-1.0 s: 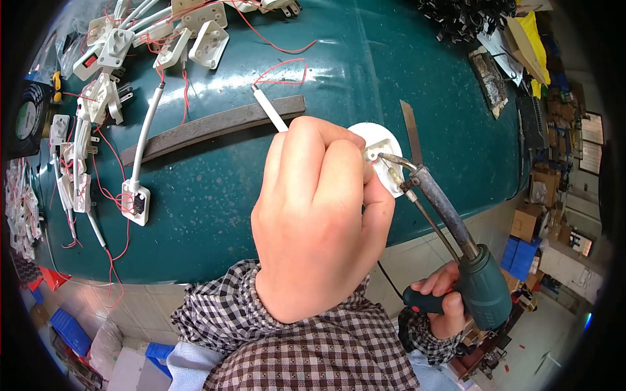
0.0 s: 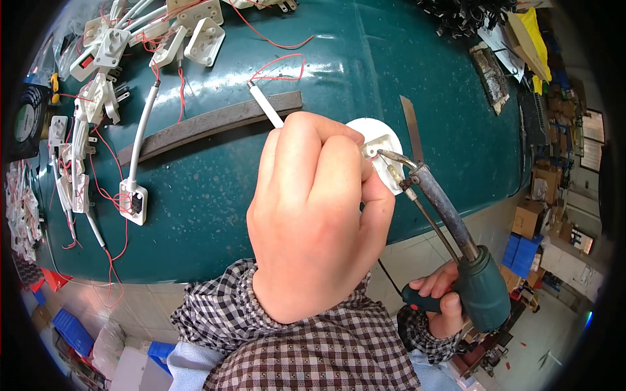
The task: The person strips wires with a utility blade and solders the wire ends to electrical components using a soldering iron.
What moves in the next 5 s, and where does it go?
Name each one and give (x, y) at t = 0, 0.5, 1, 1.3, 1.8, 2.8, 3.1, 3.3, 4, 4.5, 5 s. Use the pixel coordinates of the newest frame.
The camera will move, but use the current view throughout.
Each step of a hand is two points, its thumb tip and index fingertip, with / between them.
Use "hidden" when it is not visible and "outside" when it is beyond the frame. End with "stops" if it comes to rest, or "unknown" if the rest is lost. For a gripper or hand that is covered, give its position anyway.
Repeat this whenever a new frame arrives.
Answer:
green soldering gun: (473, 274) (476, 274) (487, 269) (515, 239) (514, 178) (508, 158) stops
white plastic housing with tube and red wires: (377, 166) (377, 166) (378, 165) (378, 165) (376, 169) (371, 175) (363, 185) (345, 195) (255, 322) (178, 368) (102, 338)
left hand: (354, 173)/(354, 172) (354, 174)/(354, 172) (352, 173)/(355, 173) (351, 175)/(352, 172) (367, 178)/(366, 178) (354, 205)/(366, 134) (335, 223)/(315, 135) (339, 244)/(303, 149) (246, 327)/(186, 307) (210, 368)/(128, 361) (127, 344)/(58, 311)
right hand: (448, 299)/(441, 267) (451, 311)/(441, 278) (465, 302)/(451, 270) (507, 258)/(493, 229) (526, 168)/(516, 160) (402, 193)/(399, 121) (392, 206)/(385, 128) (377, 220)/(375, 131) (294, 339)/(292, 290) (222, 367)/outside (169, 350)/(100, 356)

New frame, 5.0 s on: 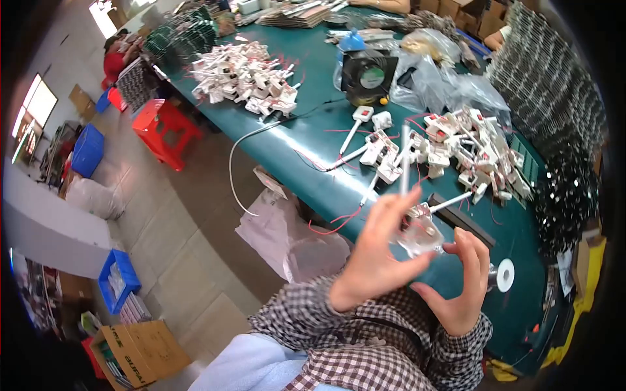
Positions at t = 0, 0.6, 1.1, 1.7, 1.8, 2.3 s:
white plastic housing with tube and red wires: (419, 233) (275, 89) hidden hidden hidden hidden
left hand: (425, 252)/(415, 188) (281, 99)/(277, 80) (333, 86)/(345, 60) (478, 183)/(469, 161) (476, 182)/(468, 159) (469, 176)/(468, 169)
right hand: (422, 281)/(460, 234) (445, 282)/(460, 252) (492, 281)/(509, 258) (522, 292)/(524, 285) stops

